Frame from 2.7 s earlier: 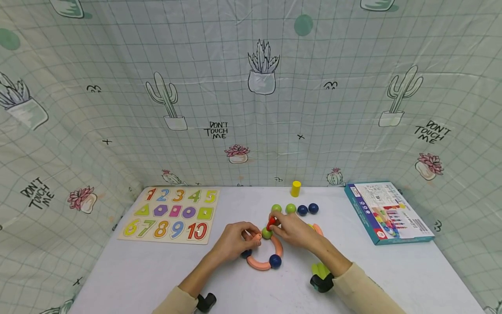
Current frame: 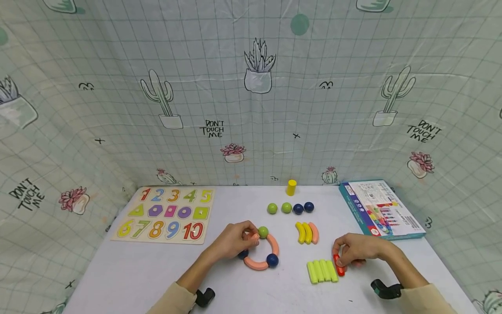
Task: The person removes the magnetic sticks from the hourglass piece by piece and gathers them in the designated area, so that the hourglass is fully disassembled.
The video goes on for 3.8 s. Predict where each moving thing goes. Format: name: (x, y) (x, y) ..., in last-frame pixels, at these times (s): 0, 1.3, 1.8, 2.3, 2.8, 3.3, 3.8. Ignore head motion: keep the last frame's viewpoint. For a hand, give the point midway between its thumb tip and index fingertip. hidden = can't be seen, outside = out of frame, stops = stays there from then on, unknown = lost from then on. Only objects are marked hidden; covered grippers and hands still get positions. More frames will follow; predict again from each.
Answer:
pink straight magnetic stick: (254, 237) (249, 243) (248, 243) (246, 246) (270, 219) (327, 235) (349, 265)
left hand: (260, 237) (249, 249) (245, 252) stops
right hand: (336, 259) (287, 243) (250, 240) (249, 242) (274, 217) (326, 229) (347, 257)

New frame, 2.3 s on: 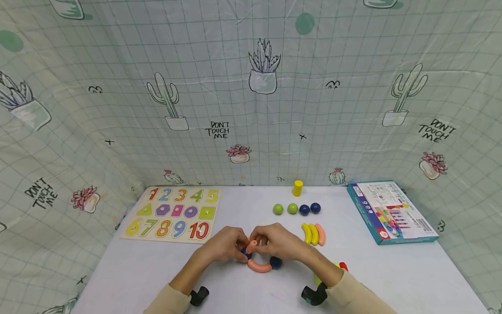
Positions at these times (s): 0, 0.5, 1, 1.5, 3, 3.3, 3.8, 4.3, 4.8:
pink straight magnetic stick: (251, 247) (275, 220) (333, 238) (357, 269) (353, 274) stops
pink curved magnetic stick: (253, 238) (253, 238) (253, 238) (253, 238) (253, 238) (253, 238) (253, 238) (253, 238) (247, 248)
left hand: (251, 253) (252, 253) (251, 253) (251, 253) (251, 253) (252, 253) (251, 254) (252, 257) (262, 234)
right hand: (254, 243) (279, 218) (332, 232) (354, 260) (347, 263) (347, 262) (347, 255) (293, 235) (270, 238)

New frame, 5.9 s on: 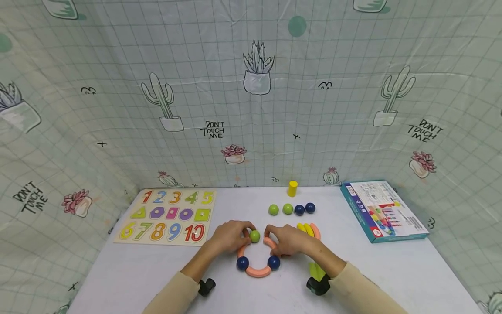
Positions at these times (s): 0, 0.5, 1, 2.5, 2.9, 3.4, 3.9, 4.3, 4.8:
pink curved magnetic stick: (271, 244) (284, 227) (326, 227) (322, 233) stops
green magnetic ball: (255, 236) (255, 237) (254, 236) (254, 236) (261, 238) (267, 238) (268, 240) (273, 233) (263, 207)
pink curved magnetic stick: (241, 250) (240, 251) (241, 251) (241, 249) (248, 243) (254, 241) stops
pink curved magnetic stick: (258, 273) (258, 273) (258, 273) (257, 272) (255, 274) (253, 273) (252, 274) (245, 274) (241, 273)
dark blue magnetic ball: (274, 262) (274, 262) (274, 262) (273, 262) (273, 269) (272, 272) (271, 274) (263, 275) (257, 278)
right hand: (270, 245) (281, 224) (321, 223) (320, 222) (288, 231) (267, 237) (268, 238) (273, 231) (265, 207)

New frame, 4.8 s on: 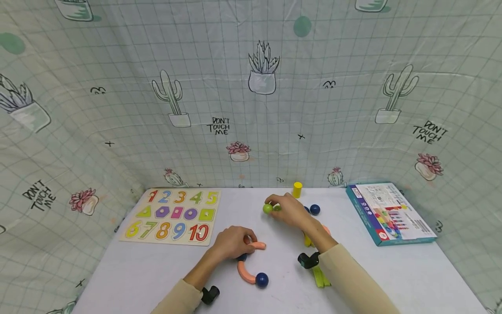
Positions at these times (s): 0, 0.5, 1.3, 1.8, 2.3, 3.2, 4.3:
pink curved magnetic stick: (256, 245) (256, 244) (257, 245) (264, 249) (270, 255) (326, 232) (332, 234)
dark blue magnetic ball: (242, 257) (241, 257) (240, 255) (248, 248) (254, 247) (253, 244) (257, 243)
pink curved magnetic stick: (245, 275) (243, 274) (242, 272) (241, 268) (243, 263) (243, 261) (245, 257)
dark blue magnetic ball: (261, 280) (260, 279) (257, 280) (251, 282) (246, 278) (248, 276) (246, 271)
right hand: (269, 208) (268, 209) (263, 228) (264, 245) (263, 247) (319, 220) (324, 224)

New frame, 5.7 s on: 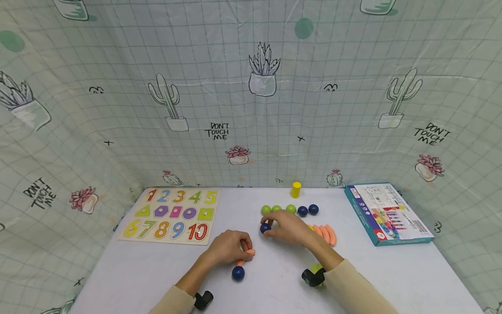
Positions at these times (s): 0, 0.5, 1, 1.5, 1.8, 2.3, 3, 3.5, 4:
dark blue magnetic ball: (265, 229) (253, 211) stops
pink curved magnetic stick: (245, 256) (246, 257) (246, 256) (251, 252) (257, 253) (271, 253) (280, 260) (290, 247) (298, 236)
dark blue magnetic ball: (238, 273) (238, 274) (241, 273) (241, 265) (242, 261) (257, 254) (262, 253) (252, 238) (234, 212)
left hand: (253, 253) (255, 253) (255, 251) (258, 246) (260, 247) (261, 254) (267, 253) (256, 238) (240, 212)
right hand: (264, 228) (254, 209) (255, 207) (259, 233) (263, 248) (271, 251) (270, 253) (284, 238) (293, 226)

